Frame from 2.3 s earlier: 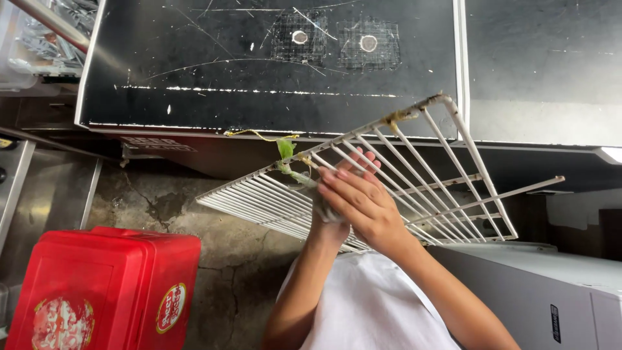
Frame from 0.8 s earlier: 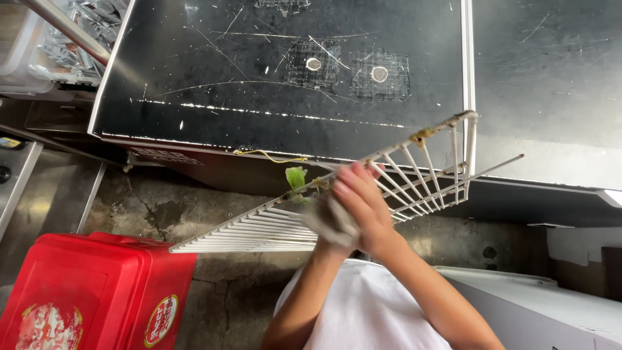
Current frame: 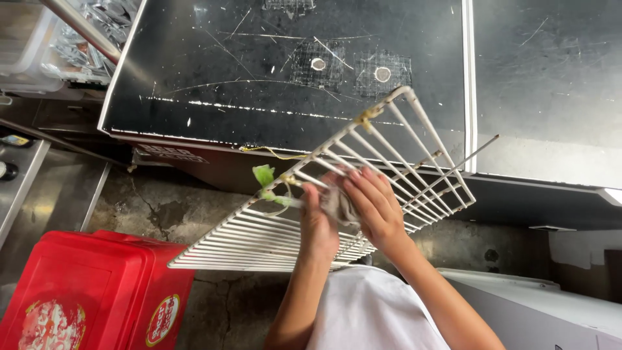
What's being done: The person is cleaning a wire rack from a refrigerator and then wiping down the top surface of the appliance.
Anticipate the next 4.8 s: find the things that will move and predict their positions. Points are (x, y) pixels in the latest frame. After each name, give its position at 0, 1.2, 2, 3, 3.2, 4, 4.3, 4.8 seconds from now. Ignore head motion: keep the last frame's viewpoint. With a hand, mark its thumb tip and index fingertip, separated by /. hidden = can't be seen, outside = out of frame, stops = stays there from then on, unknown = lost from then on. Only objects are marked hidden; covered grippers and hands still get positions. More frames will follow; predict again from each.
white wire rack: (335, 199) (345, 202) (374, 201) (362, 221) (362, 217) (393, 211) (391, 213) (401, 217)
gray cleaning rag: (337, 204) (386, 192) (398, 189) (389, 219) (386, 217) (406, 218) (405, 222) (383, 199)
thin white wire rod: (413, 199) (458, 195) (473, 191) (455, 194) (453, 200) (476, 198) (474, 202) (469, 221)
left hand: (306, 186)/(333, 174) (284, 190)/(307, 168) (412, 227)/(357, 170) (376, 255)/(365, 243) (399, 259)/(380, 212) (428, 212)/(414, 177) (364, 205)/(399, 173) (347, 215)/(394, 208)
right hand: (360, 208)/(340, 180) (380, 192)/(384, 179) (388, 190)/(389, 177) (387, 221)/(387, 203) (388, 222)/(385, 204) (403, 214)/(409, 215) (409, 224)/(410, 220) (379, 216)/(371, 181)

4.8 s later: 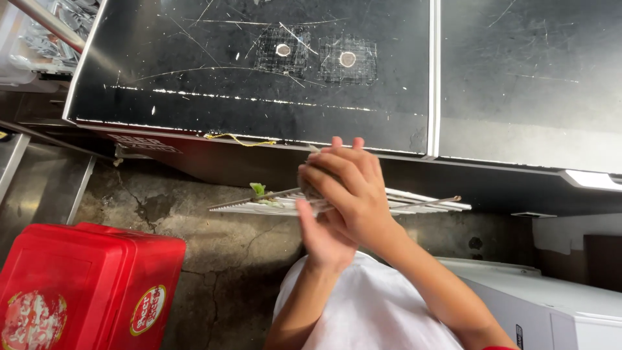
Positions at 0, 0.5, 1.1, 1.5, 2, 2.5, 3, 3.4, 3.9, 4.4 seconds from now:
white wire rack: (340, 202) (333, 193) (323, 191) (316, 201) (345, 214) (338, 216) (335, 218) (341, 216) (336, 203) (361, 196)
gray cleaning rag: (313, 183) (357, 199) (344, 190) (313, 209) (335, 230) (324, 224) (422, 192) (331, 217) (338, 203) (359, 203)
left hand: (287, 201)/(333, 194) (262, 208)/(321, 145) (266, 194)/(302, 146) (284, 185)/(292, 145) (293, 169)/(302, 182) (297, 185)/(314, 205) (272, 181)/(287, 198) (273, 183)/(289, 200) (332, 228)/(308, 199) (360, 199)/(339, 191)
right hand: (307, 199)/(302, 166) (365, 200)/(358, 179) (340, 199)/(345, 177) (313, 201)/(314, 199) (336, 239)/(332, 211) (337, 231)/(327, 190) (433, 188)/(410, 178) (329, 233)/(328, 200) (319, 213)/(343, 196) (353, 193)/(364, 201)

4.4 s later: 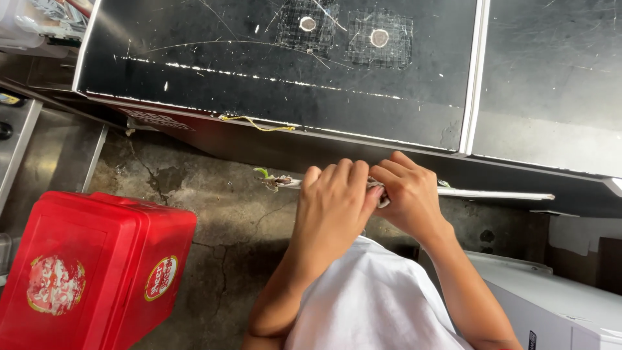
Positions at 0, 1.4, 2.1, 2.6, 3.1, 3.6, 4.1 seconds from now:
white wire rack: (384, 189) (391, 210) (399, 213) (392, 222) (380, 223) (369, 219) (379, 213)
gray cleaning rag: (380, 195) (384, 193) (409, 213) (499, 199) (374, 225) (400, 214) hidden
left hand: (383, 192)/(361, 182) (409, 203)/(383, 173) (426, 190)/(384, 189) (406, 193)/(374, 200) (389, 206)/(354, 204) (350, 183)/(323, 196) (387, 208)/(361, 202)
right hand: (374, 183)/(386, 193) (369, 219)/(371, 194) (384, 221)/(400, 208) (513, 193)/(511, 168) (367, 227)/(380, 226) (402, 228)/(411, 219) (377, 219)/(393, 222)

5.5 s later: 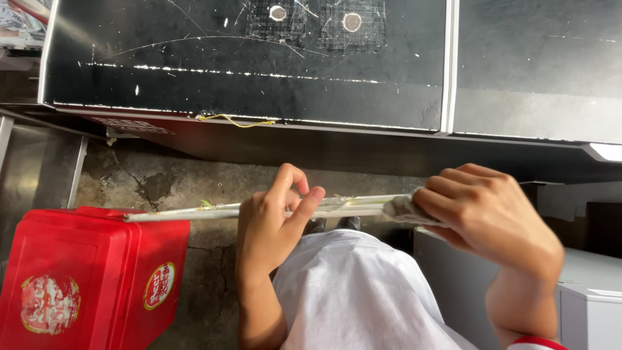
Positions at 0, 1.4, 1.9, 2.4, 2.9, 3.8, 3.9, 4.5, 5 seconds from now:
white wire rack: (330, 207) (305, 221) (331, 212) (360, 199) (332, 177) (375, 83) (375, 76) (364, 53) (353, 60)
gray cleaning rag: (406, 208) (366, 179) (385, 181) (374, 197) (437, 168) (557, 62) (556, 47) outside (422, 37)
thin white wire rod: hidden hidden hidden hidden (352, 196) hidden hidden hidden (379, 78)
left hand: (322, 193)/(303, 193) (353, 204)/(339, 208) (352, 210)/(341, 218) (335, 193)/(304, 178) (348, 162)/(344, 157) (441, 69)/(428, 68) (446, 58)/(433, 56) (440, 20)/(423, 30) (422, 5)/(415, 10)
right hand: (423, 214)/(427, 201) (361, 205)/(365, 162) (379, 191)/(384, 160) (380, 195)/(380, 182) (411, 175)/(449, 146) (515, 68)/(572, 40) (517, 55)/(566, 29) outside (418, 50)/(430, 23)

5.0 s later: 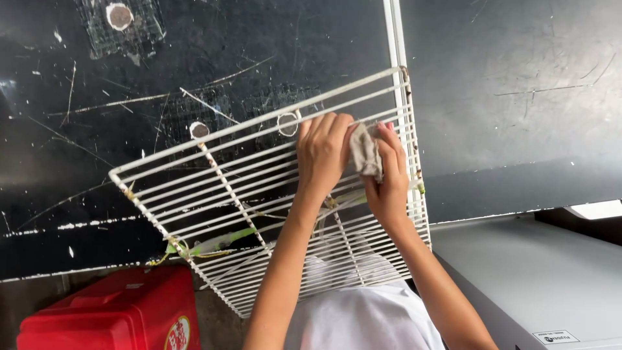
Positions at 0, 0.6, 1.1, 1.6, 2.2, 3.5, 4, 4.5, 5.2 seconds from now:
white wire rack: (292, 199) (287, 208) (285, 203) (287, 203) (279, 215) (291, 203) (304, 202) (296, 203) (294, 206)
gray cleaning rag: (365, 152) (319, 162) (317, 159) (340, 150) (383, 112) (325, 138) (364, 147) (270, 157) (354, 148)
thin white wire rod: (326, 216) (313, 224) (303, 228) (296, 229) (292, 227) (286, 233) (321, 216) (312, 216) (302, 221)
left hand: (358, 124)/(350, 125) (319, 164)/(313, 135) (337, 178)/(308, 138) (347, 179)/(314, 135) (343, 178)/(311, 139) (342, 184)/(333, 169) (343, 188)/(338, 179) (253, 168)/(252, 144) (260, 170)/(254, 145)
right hand: (364, 162)/(371, 140) (321, 159)/(310, 136) (329, 150)/(312, 132) (354, 134)/(339, 123) (386, 106)/(373, 102) (340, 126)/(327, 108) (374, 148)/(371, 123) (280, 150)/(272, 138) (350, 149)/(346, 129)

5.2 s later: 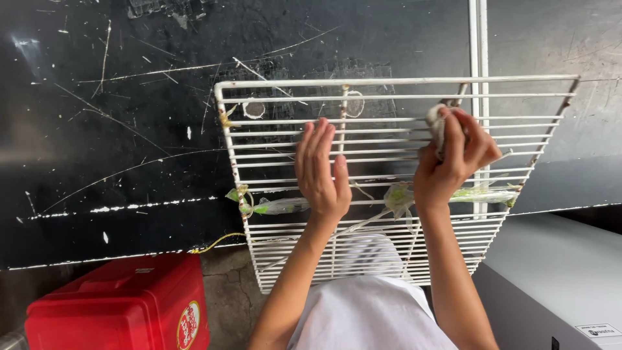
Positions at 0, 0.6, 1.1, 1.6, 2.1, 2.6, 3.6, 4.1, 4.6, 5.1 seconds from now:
white wire rack: (379, 194) (374, 188) (352, 184) (360, 188) (385, 188) (392, 188) (390, 186) (394, 191) (395, 192) (386, 194)
gray cleaning rag: (439, 131) (374, 127) (256, 161) (263, 175) (418, 200) (430, 200) (461, 175) (460, 179) (444, 183) (453, 183)
thin white wire rod: (389, 211) (402, 202) (382, 198) (384, 204) (393, 208) (409, 199) (410, 176) (401, 177) (422, 183) (410, 192)
left hand: (340, 153)/(334, 125) (299, 167)/(287, 152) (282, 182)/(271, 189) (297, 191)/(289, 212) (322, 173)/(301, 198) (441, 205)/(417, 210) (414, 170)/(415, 183) (406, 168)/(410, 174) (418, 195)/(424, 179) (398, 202)/(397, 197)
right hand: (434, 132)/(433, 110) (368, 131)/(375, 106) (266, 171)/(248, 157) (264, 202)/(256, 169) (411, 197)/(420, 188) (422, 196)/(429, 185) (466, 160)/(459, 148) (461, 161)/(457, 155) (432, 165)/(428, 158) (460, 155)/(455, 155)

